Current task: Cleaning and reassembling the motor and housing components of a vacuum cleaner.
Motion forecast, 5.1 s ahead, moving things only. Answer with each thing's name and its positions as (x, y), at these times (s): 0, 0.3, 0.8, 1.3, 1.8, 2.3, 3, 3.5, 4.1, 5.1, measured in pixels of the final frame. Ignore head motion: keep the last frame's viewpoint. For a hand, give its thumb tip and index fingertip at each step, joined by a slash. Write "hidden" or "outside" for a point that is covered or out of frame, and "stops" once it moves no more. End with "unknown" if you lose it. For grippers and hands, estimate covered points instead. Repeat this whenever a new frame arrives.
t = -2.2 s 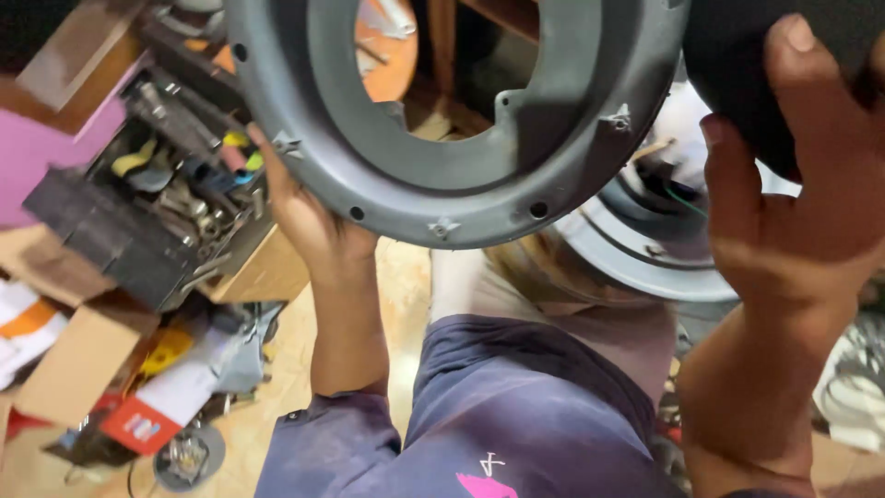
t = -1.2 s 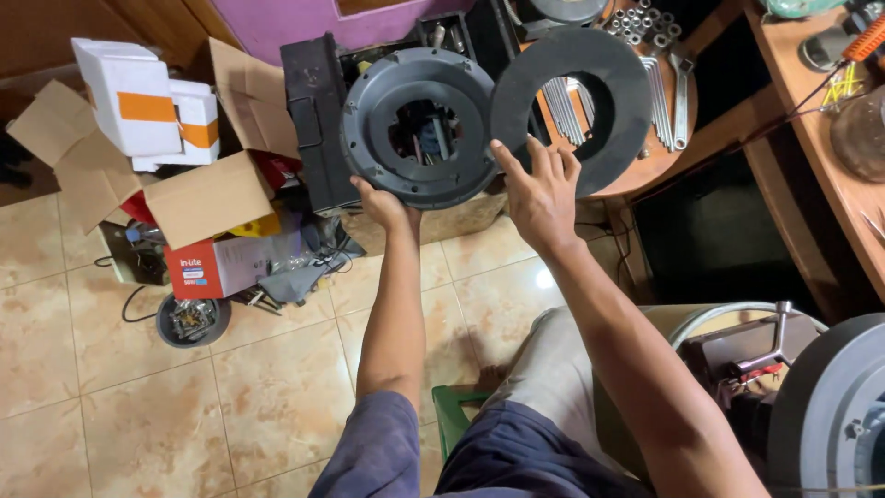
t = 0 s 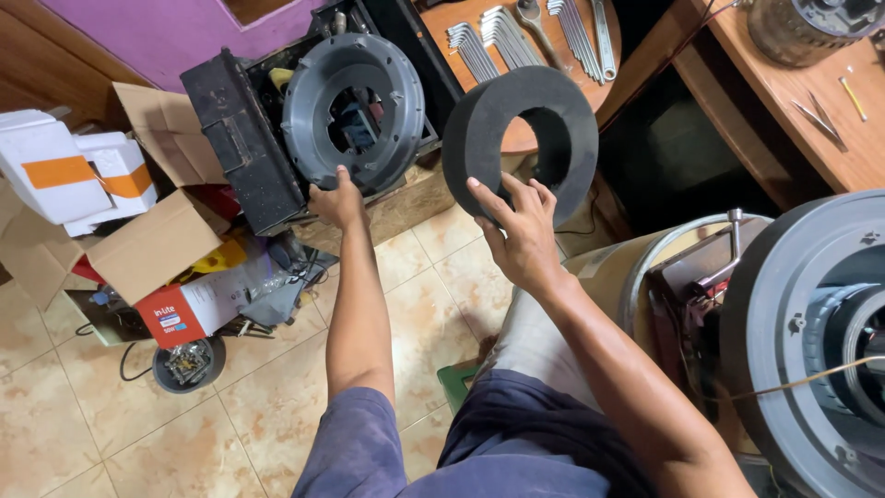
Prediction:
black foam ring: (521, 147) (512, 159) (542, 198) (515, 265) (450, 150) outside outside outside outside outside
left hand: (339, 166)/(310, 185) (334, 170)/(307, 187) (433, 168)/(461, 145) (474, 210)/(474, 189) (409, 176)/(410, 160) (760, 206)/(765, 168) outside (853, 343)/(872, 262) (854, 345)/(861, 264) (835, 334)/(851, 266)
right hand: (481, 221)/(472, 183) (487, 239)/(485, 194) (553, 227)/(568, 179) (588, 283)/(569, 237) (517, 368)/(522, 321) outside outside outside outside outside

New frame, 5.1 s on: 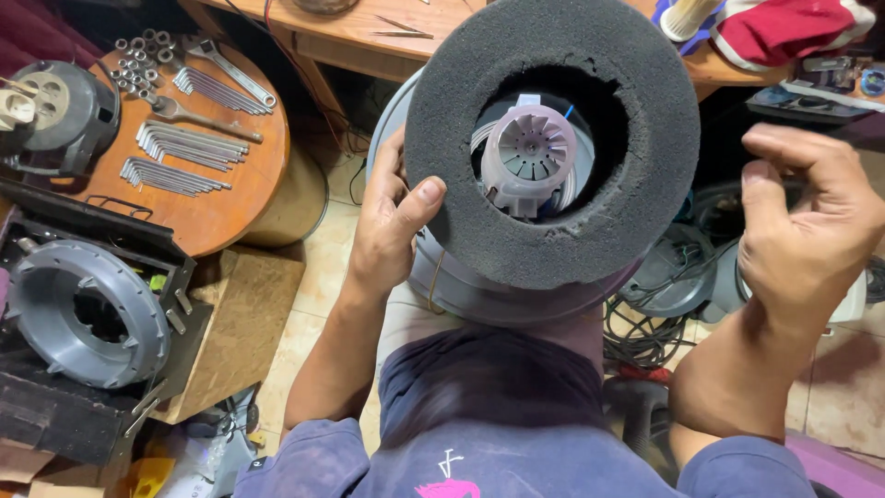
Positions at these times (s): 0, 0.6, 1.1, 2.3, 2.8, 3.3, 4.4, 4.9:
black foam ring: (550, 141) (514, 114) (485, 109) (533, 226) (541, 240) (547, 235) (571, 245) (556, 221)
green wire: hidden (560, 262) (501, 314) (513, 256) (523, 255) (512, 236) (493, 205) (513, 203)
yellow-brown wire: (436, 279) (436, 279) (436, 279) (509, 195) (517, 201) (529, 220) (507, 197) (544, 190)
left hand: (434, 188)/(432, 117) (377, 161)/(398, 118) (348, 158)/(379, 124) (385, 212)/(431, 140) (425, 209)/(453, 144) (443, 200)/(443, 146) (501, 207)/(495, 190) (528, 218)/(531, 158)
right hand: (754, 181)/(762, 163) (566, 282)/(564, 255) (510, 280)/(470, 251) (523, 219)/(527, 209) (574, 222)/(568, 206) (592, 212)/(585, 201) (724, 236)/(676, 148) (668, 220)/(666, 144)

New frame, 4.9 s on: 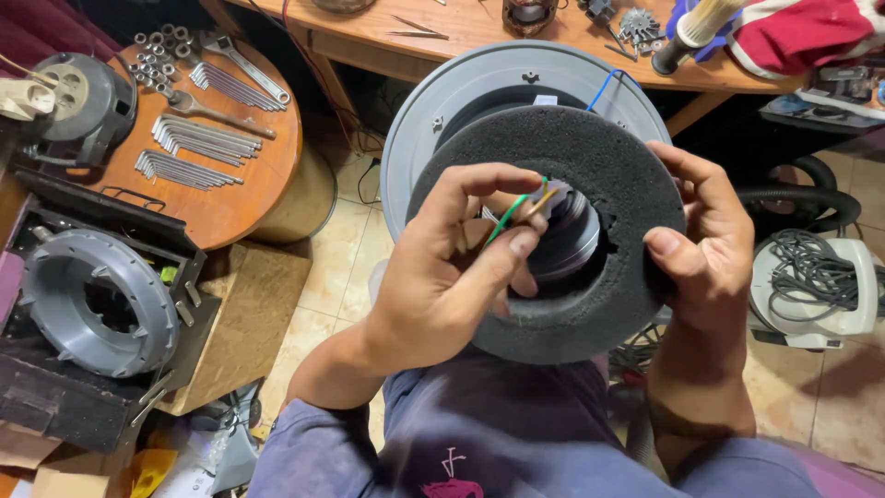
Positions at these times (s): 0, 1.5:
black foam ring: (550, 235) (553, 162)
green wire: (506, 219) (527, 300)
yellow-brown wire: (536, 206) (524, 257)
left hand: (519, 237)/(520, 178) (485, 123)/(448, 66)
right hand: (661, 235)/(658, 157) (721, 120)/(656, 108)

